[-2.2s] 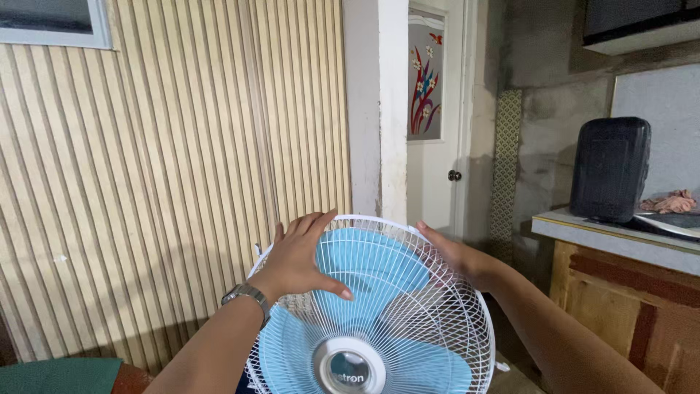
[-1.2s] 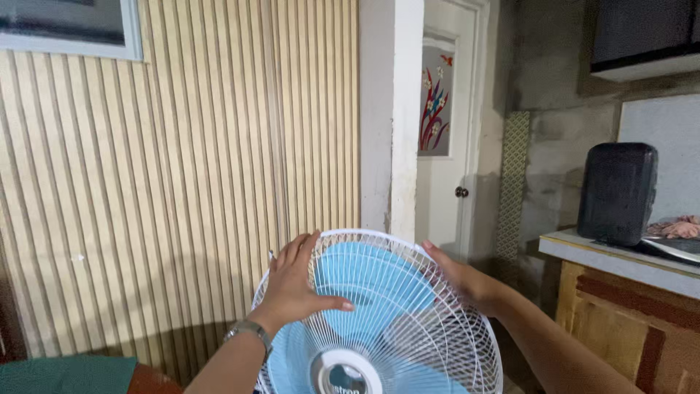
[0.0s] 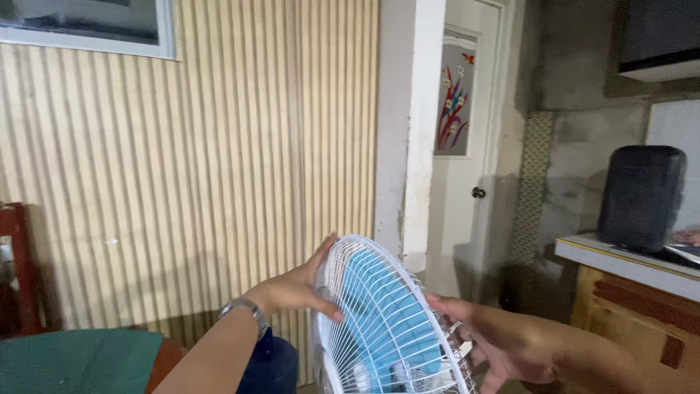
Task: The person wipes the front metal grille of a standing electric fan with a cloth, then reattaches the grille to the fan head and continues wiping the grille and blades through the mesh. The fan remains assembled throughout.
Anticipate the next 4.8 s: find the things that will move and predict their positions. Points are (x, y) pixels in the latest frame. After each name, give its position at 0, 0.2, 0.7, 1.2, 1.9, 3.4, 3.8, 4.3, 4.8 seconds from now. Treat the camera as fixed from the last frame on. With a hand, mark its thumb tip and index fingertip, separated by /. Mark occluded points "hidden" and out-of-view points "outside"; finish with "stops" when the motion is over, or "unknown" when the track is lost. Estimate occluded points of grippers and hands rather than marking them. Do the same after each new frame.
white standing fan with blue blades: (383, 345) (381, 343) (395, 341) (398, 336) (398, 345) (391, 351) (387, 351) (383, 348) (387, 380)
left hand: (340, 321)/(328, 235) (367, 268)/(329, 225) (398, 273)/(352, 249) (401, 273)/(356, 248) (403, 272)/(355, 245) (360, 367)/(328, 336) (355, 365)/(326, 336) (360, 384)/(311, 355) (358, 391)/(318, 351)
right hand: (443, 292)/(427, 318) (450, 282)/(431, 293) (427, 265)/(400, 291) (426, 262)/(400, 283) (430, 261)/(404, 295) outside outside outside/(421, 384) outside/(412, 391)

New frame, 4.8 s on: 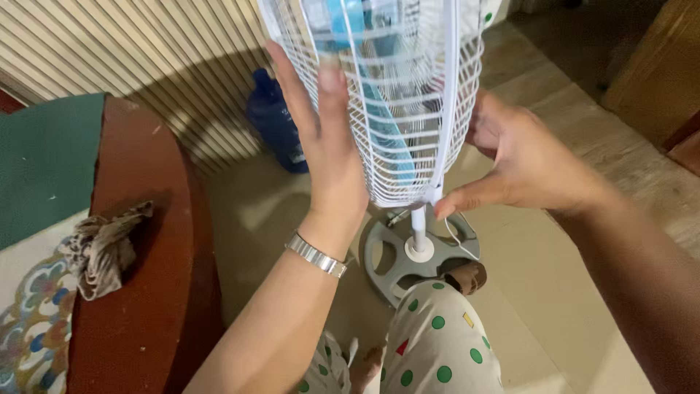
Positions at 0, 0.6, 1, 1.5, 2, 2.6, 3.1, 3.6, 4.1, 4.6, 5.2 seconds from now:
white standing fan with blue blades: (388, 71) (399, 71) (404, 80) (406, 73) (383, 23) (404, 10) (423, 15) (434, 8) outside (492, 13) (567, 57)
left hand: (327, 82)/(274, 43) (336, 113)/(298, 69) (332, 158)/(384, 125) (347, 173)/(397, 141) (336, 153)/(379, 132) (263, 9)/(303, 24) outside (230, 12)/(267, 14) (244, 24)/(281, 63) (316, 94)/(317, 115) (436, 180)/(399, 173)
right hand: (448, 220)/(432, 89) (446, 217)/(452, 84) (439, 231)/(460, 84) (455, 223)/(478, 68) (399, 169)/outside (465, 129)/outside (549, 125)/outside (612, 76)/outside (643, 20)/outside outside outside

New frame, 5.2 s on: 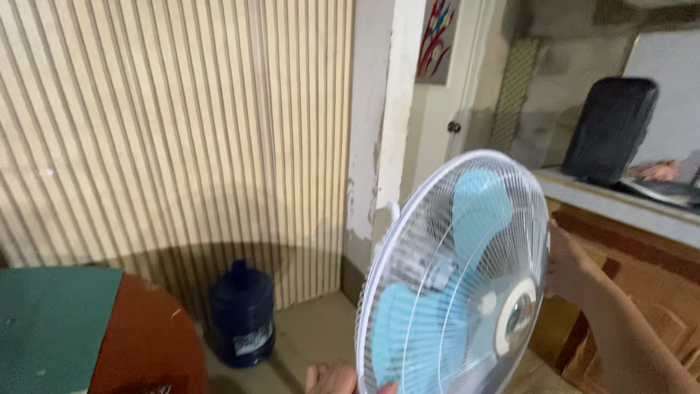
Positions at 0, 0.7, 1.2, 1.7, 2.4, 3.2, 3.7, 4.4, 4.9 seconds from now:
white standing fan with blue blades: (459, 295) (487, 293) (498, 295) (492, 293) (500, 301) (499, 302) (486, 293) (499, 294) (471, 307)
left hand: (389, 377)/(358, 368) (398, 331)/(346, 286) (462, 303)/(406, 224) (462, 307)/(425, 239) (471, 301)/(413, 231) (464, 319)/(411, 252) (466, 302)/(416, 241) (461, 288)/(419, 226) (468, 280)/(423, 227)
right hand: (561, 221)/(533, 245) (428, 233)/(423, 229) (426, 240)/(427, 234) (396, 231)/(437, 220) (424, 230)/(451, 215) (432, 235)/(439, 223) (454, 222)/(522, 167) (418, 222)/(510, 178) (427, 209)/(474, 163)

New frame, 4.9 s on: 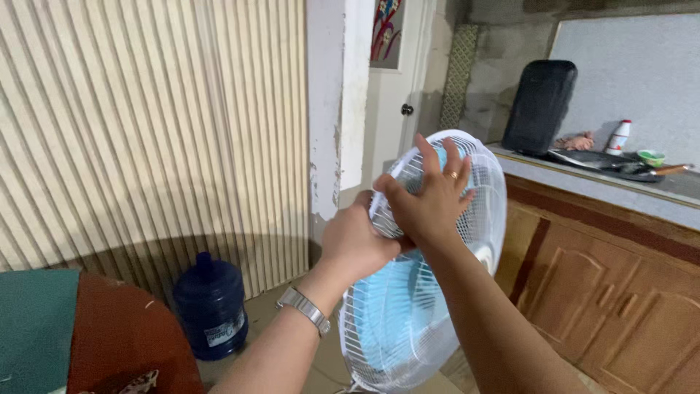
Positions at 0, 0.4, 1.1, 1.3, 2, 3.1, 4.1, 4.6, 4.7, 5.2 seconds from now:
white standing fan with blue blades: (421, 271) (431, 261) (448, 259) (442, 259) (439, 258) (404, 329) (411, 324) (422, 302) (424, 297) (423, 290)
left hand: (417, 247)/(377, 205) (407, 258)/(369, 202) (378, 327)/(352, 275) (388, 325)/(349, 268) (393, 320)/(367, 268) (384, 330)/(369, 308) (388, 336)/(359, 302) (361, 301)/(362, 253) (373, 301)/(371, 257) (391, 314)/(380, 272)
right hand: (379, 188)/(418, 144) (395, 274)/(437, 226) (338, 391)/(395, 345) outside/(395, 345) (344, 383)/(414, 352) (347, 383)/(409, 357) (351, 361)/(408, 355) (349, 371)/(442, 343) (351, 358)/(444, 334) (346, 351)/(440, 310)

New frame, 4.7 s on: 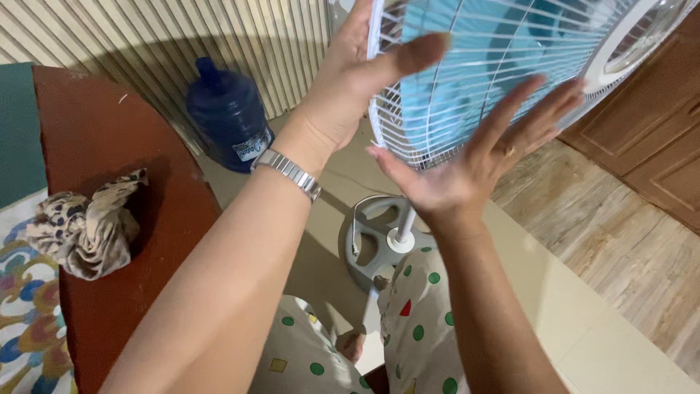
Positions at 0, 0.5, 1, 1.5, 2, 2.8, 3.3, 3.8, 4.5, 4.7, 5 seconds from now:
white standing fan with blue blades: (509, 49) (509, 38) (460, 6) outside outside (350, 6) (344, 18) (389, 47) outside outside outside
beige patterned cloth: (85, 232) (85, 232) (85, 232) (85, 232) (71, 190) outside outside outside outside outside outside
left hand: (422, 49)/outside (451, 74)/(433, 20) (381, 63)/(369, 28) (222, 69)/(269, 80) (350, 110)/(333, 75) (164, 26)/(146, 25) (122, 15)/(171, 64) (184, 146)/(216, 134) (371, 149)/(290, 84) (362, 153)/(290, 80) (321, 126)/(325, 75)
right hand: (378, 155)/(534, 104) (372, 144)/(529, 76) (335, 160)/(456, 66) (384, 109)/(419, 32) (77, 181)/(38, 169) outside outside outside outside (295, 44)/outside (339, 11)/outside

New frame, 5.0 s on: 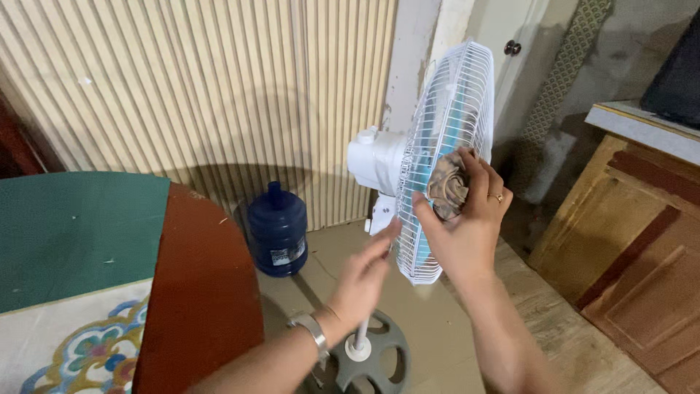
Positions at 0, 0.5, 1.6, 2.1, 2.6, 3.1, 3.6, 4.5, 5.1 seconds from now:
white standing fan with blue blades: (427, 170) (483, 176) (465, 187) (373, 197) (417, 217) (409, 215) (404, 213) (412, 207) (415, 199)
beige patterned cloth: (450, 186) (599, 214) (647, 212) (538, 189) (640, 278) (598, 229) (607, 184) (559, 209) (464, 243)
left hand: (386, 262)/(396, 225) (353, 205)/(364, 204) (418, 252)/(365, 222) (354, 298)/(331, 260) (372, 257)/(341, 217) (392, 273)/(365, 211) (420, 287)/(373, 218) (439, 288)/(379, 219) (449, 264)/(380, 220)
right hand: (418, 197)/(465, 150) (556, 237)/(602, 185) (629, 228)/(647, 199) (530, 180)/(529, 180) (660, 274)/(646, 262) (600, 216)/(623, 200) (594, 171)/(609, 179) (547, 200)/(572, 205) (460, 236)/(478, 229)

